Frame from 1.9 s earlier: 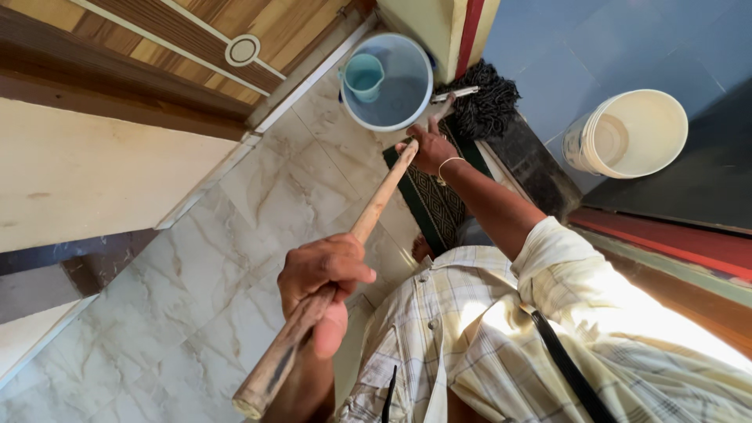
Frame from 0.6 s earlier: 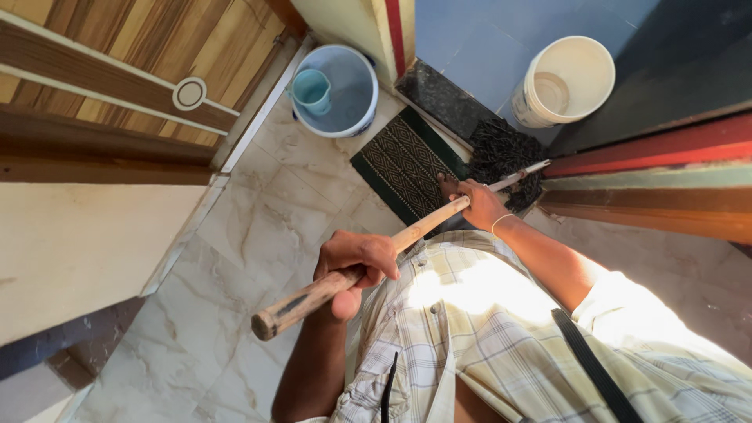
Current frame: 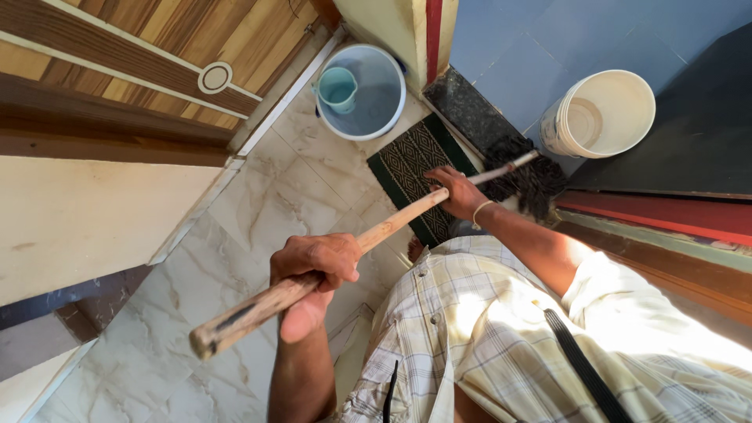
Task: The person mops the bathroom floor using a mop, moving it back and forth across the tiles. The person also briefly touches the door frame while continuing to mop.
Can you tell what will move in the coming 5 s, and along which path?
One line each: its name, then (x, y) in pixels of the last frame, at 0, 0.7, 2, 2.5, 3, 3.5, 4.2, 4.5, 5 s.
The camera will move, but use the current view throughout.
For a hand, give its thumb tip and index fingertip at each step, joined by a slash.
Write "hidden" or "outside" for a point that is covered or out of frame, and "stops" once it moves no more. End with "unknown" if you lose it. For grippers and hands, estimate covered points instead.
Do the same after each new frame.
black string mop with wooden handle: (425, 203) (391, 179) (418, 225) (459, 73) (476, 35) (432, 187) (454, 114) (515, 26) (529, 31)
left hand: (279, 343)/(348, 278) (271, 381)/(337, 306) (289, 406)/(338, 339) (453, 290)/(473, 217) (475, 198)/(467, 174) (368, 418)/(375, 370) (355, 208)/(353, 212) (447, 116)/(442, 111) (466, 162)/(456, 150)
right hand: (433, 195)/(425, 175) (394, 157)/(399, 155) (431, 211)/(423, 199) (449, 70)/(441, 60) (432, 101)/(451, 100) (391, 222)/(410, 230) (389, 146)/(406, 150) (447, 87)/(466, 78) (443, 103)/(463, 102)

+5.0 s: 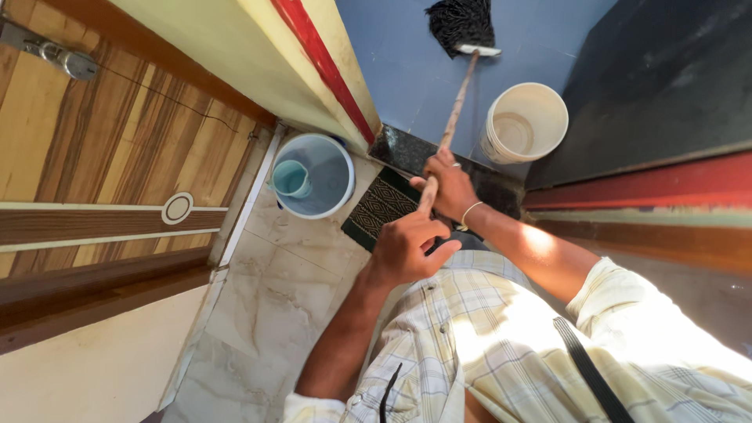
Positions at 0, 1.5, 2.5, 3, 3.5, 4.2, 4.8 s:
black string mop with wooden handle: (456, 110) (406, 181) (435, 115) (382, 291) (408, 205) (415, 29) (448, 180)
left hand: (456, 246)/(443, 239) (382, 347)/(402, 341) (450, 232)/(436, 236) outside (420, 356)/(414, 352) (452, 157)/(446, 158) (530, 345)/(534, 323)
right hand: (412, 184)/(429, 176) (361, 262)/(382, 254) (421, 218)/(410, 183) (377, 364)/(370, 343) (408, 292)/(398, 279) (423, 143)/(413, 120) (476, 281)/(470, 266)

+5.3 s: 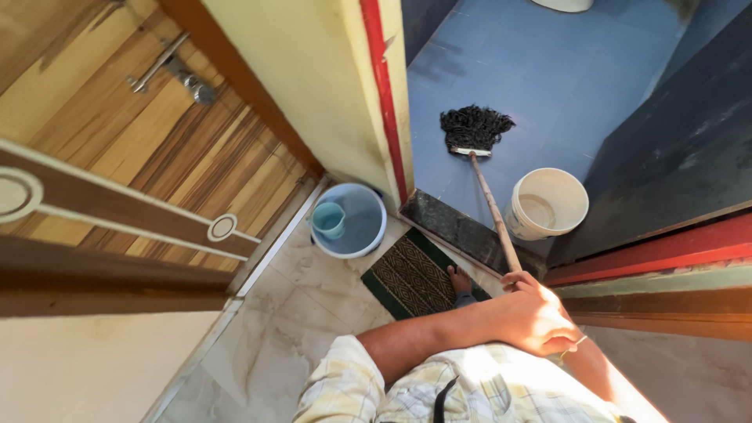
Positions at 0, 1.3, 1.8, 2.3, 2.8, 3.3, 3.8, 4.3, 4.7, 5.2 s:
black string mop with wooden handle: (493, 208) (442, 125) (443, 225) (455, 179) (447, 73) (441, 66) (468, 159) (457, 142) (432, 62) (421, 31)
left hand: (569, 348)/(559, 341) (459, 214)/(453, 215) (487, 339)/(483, 339) (512, 290)/(507, 293) (501, 133)/(491, 149) (481, 127)/(479, 124) (537, 263)/(540, 240) (506, 247)/(509, 212) (468, 159)/(457, 115) (462, 176)/(449, 138)
right hand: (521, 301)/(507, 294) (422, 231)/(422, 224) (446, 334)/(447, 325) (464, 283)/(470, 274) (467, 156)/(465, 152) (457, 137)/(448, 127) (492, 254)/(482, 235) (475, 244)/(470, 228) (431, 130)/(444, 134) (412, 88)/(420, 91)

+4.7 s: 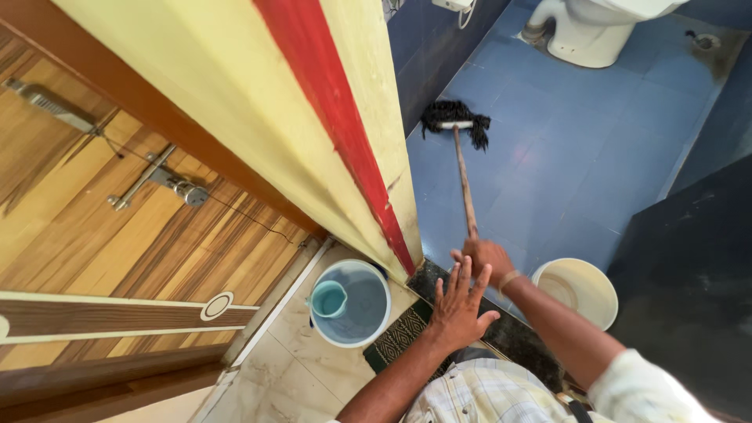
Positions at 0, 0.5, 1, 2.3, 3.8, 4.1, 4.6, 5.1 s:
black string mop with wooden handle: (463, 176) (454, 137) (483, 285) (452, 127) (508, 343) (502, 320) (492, 191) (528, 241)
left hand: (496, 317)/(486, 264) (486, 325)/(474, 275) (468, 418)/(471, 361) (411, 152)/(381, 119) (417, 157)/(420, 111) (417, 142)/(421, 105) (403, 115)/(405, 69) (366, 90)/(383, 55)
right hand: (455, 253)/(469, 257) (437, 198)/(447, 200) (486, 398)/(504, 411) (429, 193)/(443, 174) outside outside (539, 267)/(545, 254) (611, 350)/(613, 339)

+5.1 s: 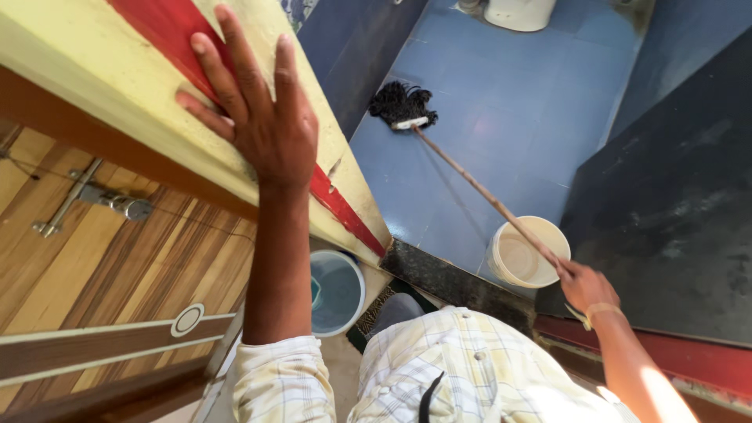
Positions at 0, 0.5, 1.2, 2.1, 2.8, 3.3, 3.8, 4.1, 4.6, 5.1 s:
black string mop with wooden handle: (478, 188) (495, 223) (421, 94) (450, 303) (450, 161) (461, 153) (397, 291) (377, 294) (416, 200) (433, 172)
left hand: (279, 68)/(284, 33) (310, 57)/(303, 40) (319, 72)/(312, 56) (452, 410)/(479, 349) (472, 299)/(453, 242) (468, 307)/(447, 262) (373, 394)/(379, 367) (346, 382)/(343, 371) (393, 300)/(381, 272) (414, 267)/(406, 234)
right hand: (558, 267)/(560, 258) (584, 343)/(571, 330) (436, 122)/(438, 134) outside (444, 221)/(447, 227) (476, 206)/(471, 229) (364, 394)/(362, 390) (336, 419)/(326, 404) (396, 344)/(396, 319) (443, 269)/(447, 243)

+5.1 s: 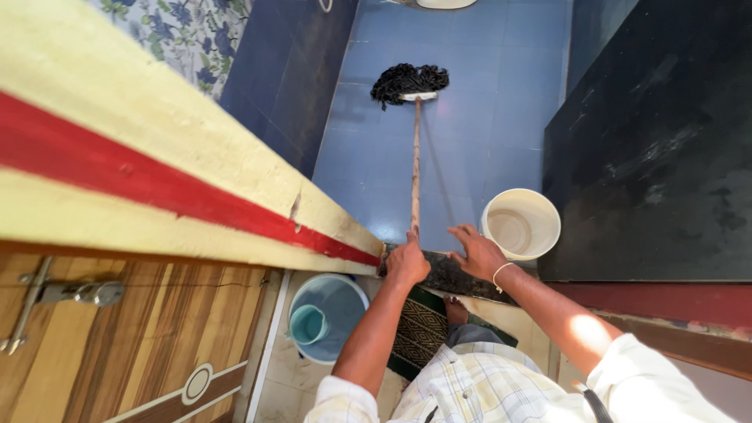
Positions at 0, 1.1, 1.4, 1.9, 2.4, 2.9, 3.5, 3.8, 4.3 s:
black string mop with wooden handle: (417, 159) (396, 328) (445, 227) (500, 185) (430, 277) (438, 266) (515, 133) (511, 141) (445, 240)
left hand: (421, 261)/(405, 229) outside (377, 353)/(392, 309) (468, 315)/(477, 311) (350, 400)/(373, 398) (365, 395)/(372, 381) (481, 223)/(479, 222) (468, 233)/(470, 231) (379, 361)/(383, 359)
right hand: (451, 256)/(449, 229) (353, 399)/(346, 386) (406, 303)/(406, 290) (458, 264)/(471, 256) (369, 359)/(372, 344) (371, 366)/(374, 353) (476, 214)/(474, 205) (467, 219)/(465, 210) (389, 340)/(384, 320)

